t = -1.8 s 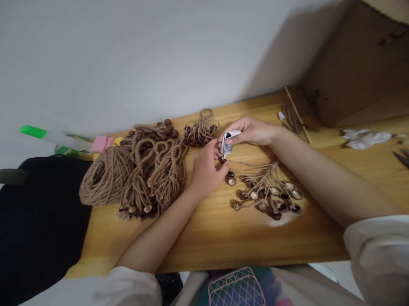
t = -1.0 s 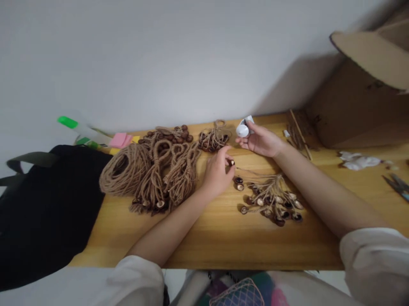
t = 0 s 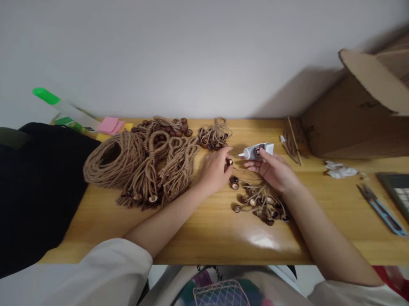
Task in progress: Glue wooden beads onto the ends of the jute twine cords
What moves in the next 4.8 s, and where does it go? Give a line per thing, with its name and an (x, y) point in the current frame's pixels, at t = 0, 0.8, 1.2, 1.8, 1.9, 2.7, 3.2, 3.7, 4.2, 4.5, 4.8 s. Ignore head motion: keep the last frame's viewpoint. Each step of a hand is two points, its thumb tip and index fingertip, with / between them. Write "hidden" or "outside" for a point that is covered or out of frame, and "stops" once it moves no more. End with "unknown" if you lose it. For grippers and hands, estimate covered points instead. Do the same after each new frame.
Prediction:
white and grey glue tube: (257, 152) (249, 160) (258, 162) (265, 163) (266, 162) (262, 171) (256, 173) (253, 174) (262, 167) stops
brown cup-shaped wooden bead: (229, 162) (229, 162) (229, 162) (229, 162) (230, 163) (241, 177) stops
left hand: (230, 165)/(232, 150) (229, 166)/(232, 151) (229, 166)/(232, 151) (229, 166)/(233, 153) (230, 167)/(234, 153) (243, 183)/(245, 175) (242, 183)/(246, 176) (241, 184)/(244, 176) (241, 182)/(246, 174) (243, 179)/(246, 174) (246, 182)/(244, 169)
right hand: (260, 150)/(250, 152) (254, 157)/(248, 154) (258, 165)/(260, 157) (285, 137)/(259, 157) (285, 139)/(262, 156) (267, 150)/(272, 170) (257, 154)/(264, 172) (252, 156)/(260, 172) (269, 145)/(269, 164) (271, 143)/(266, 157) (276, 143)/(273, 161)

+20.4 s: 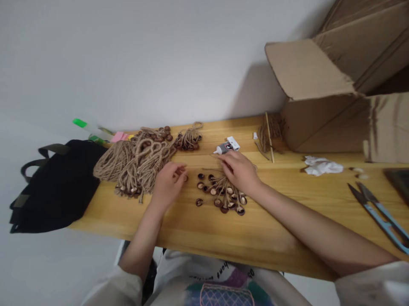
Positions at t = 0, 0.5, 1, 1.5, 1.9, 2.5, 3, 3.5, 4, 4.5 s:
brown cup-shaped wooden bead: (184, 173) (183, 178) (196, 160) (206, 152) (206, 151) (202, 150) (204, 149) (210, 156) (212, 160) (212, 159)
left hand: (184, 173)/(186, 169) (186, 181)/(184, 176) (197, 165)/(198, 160) (208, 154)/(209, 151) (207, 155)/(207, 150) (205, 152)/(205, 148) (206, 152)/(205, 147) (212, 159)/(212, 156) (215, 162)/(213, 160) (215, 162)/(214, 158)
right hand: (223, 163)/(214, 159) (219, 164)/(218, 166) (216, 171)/(219, 169) (225, 161)/(219, 157) (228, 146)/(227, 151) (218, 164)/(219, 159) (221, 164)/(220, 157) (227, 163)/(221, 155) stops

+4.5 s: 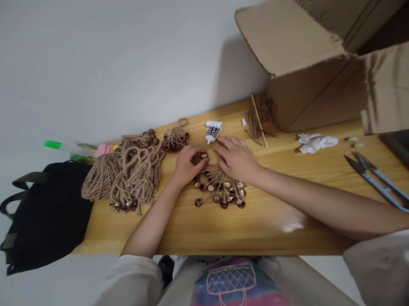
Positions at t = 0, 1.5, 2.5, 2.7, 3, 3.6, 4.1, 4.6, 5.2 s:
left hand: (207, 158)/(206, 154) (221, 179)/(224, 169) (220, 175)/(223, 169) (222, 180)/(225, 167) (223, 182)/(226, 168) (221, 179)/(225, 169) (223, 180)/(225, 168) (221, 178)/(224, 170) (221, 174)/(224, 162)

